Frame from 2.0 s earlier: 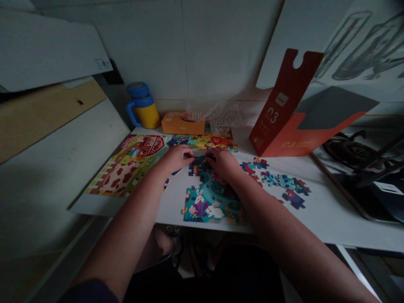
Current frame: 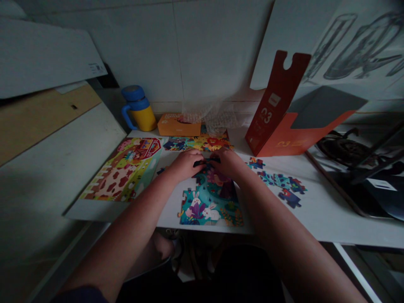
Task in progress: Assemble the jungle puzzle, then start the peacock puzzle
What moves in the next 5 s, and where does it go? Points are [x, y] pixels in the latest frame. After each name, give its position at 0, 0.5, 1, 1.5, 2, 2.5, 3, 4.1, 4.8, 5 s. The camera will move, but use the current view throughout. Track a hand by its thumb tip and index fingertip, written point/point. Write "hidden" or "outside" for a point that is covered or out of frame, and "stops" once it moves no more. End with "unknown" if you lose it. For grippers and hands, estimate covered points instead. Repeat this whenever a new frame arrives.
dark teal puzzle piece with orange figure: hidden hidden [172, 168] [172, 168] [172, 168] [172, 168] [172, 168] [172, 168] [174, 163] [176, 150]
left hand: [205, 166]/[205, 165] [194, 154]/[194, 156] [186, 147]/[186, 151] [210, 162]/[214, 161] [215, 180]/[223, 179] [214, 182]/[220, 183] [217, 193]/[222, 195] [176, 141]/[171, 148] [179, 169]/[174, 164] [182, 154]/[176, 150]
right hand: [212, 162]/[211, 159] [212, 162]/[211, 159] [212, 163]/[211, 159] [208, 158]/[207, 154] [210, 156]/[209, 155] [212, 156]/[211, 156] [212, 157]/[212, 155] [215, 155]/[215, 158] [208, 160]/[209, 160] [201, 168]/[202, 161]

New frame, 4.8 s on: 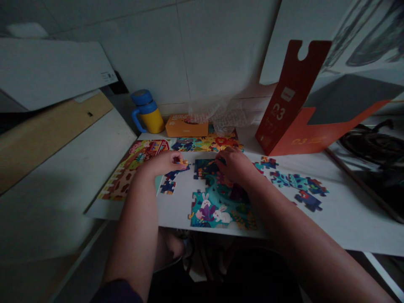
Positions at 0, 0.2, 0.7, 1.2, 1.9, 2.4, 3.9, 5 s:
dark teal puzzle piece with orange figure: [182, 165] [184, 152] [183, 148] [184, 149] [187, 162] [188, 165] [188, 162] [189, 165]
left hand: [187, 170]/[182, 165] [190, 155]/[184, 151] [189, 150]/[180, 144] [187, 151]/[182, 146] [192, 163]/[186, 163] [191, 164]/[182, 168] [192, 168]/[194, 161] [175, 169]/[168, 164]
right hand: [217, 161]/[217, 161] [209, 169]/[210, 161] [204, 182]/[202, 169] [202, 184]/[200, 174] [209, 167]/[210, 165] stops

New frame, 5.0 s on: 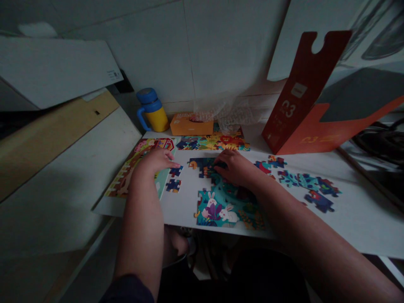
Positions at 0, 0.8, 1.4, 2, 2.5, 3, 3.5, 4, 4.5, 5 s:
dark blue puzzle piece: [176, 171] [181, 169] [205, 169] [205, 162] [203, 169] [203, 169] [204, 180] stops
left hand: [180, 167]/[173, 162] [183, 177]/[179, 166] [208, 165]/[208, 162] [206, 157]/[206, 155] [206, 164]/[210, 163] [210, 162]/[208, 156] [209, 178]/[208, 173] [207, 181]/[207, 177] [208, 175]/[203, 172] [210, 181]/[206, 177]
right hand: [216, 167]/[215, 164] [216, 167]/[215, 164] [208, 169]/[209, 170] [209, 162]/[214, 167] [211, 161]/[213, 166] [209, 170]/[211, 171] [211, 163]/[216, 169] stops

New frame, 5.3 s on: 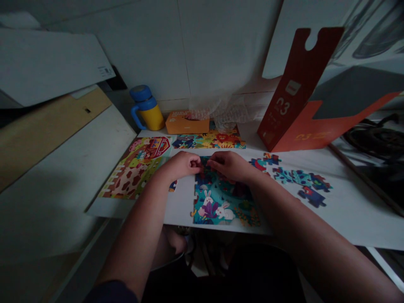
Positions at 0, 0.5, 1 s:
left hand: [201, 171]/[199, 170] [175, 148]/[175, 145] [179, 149]/[179, 146]

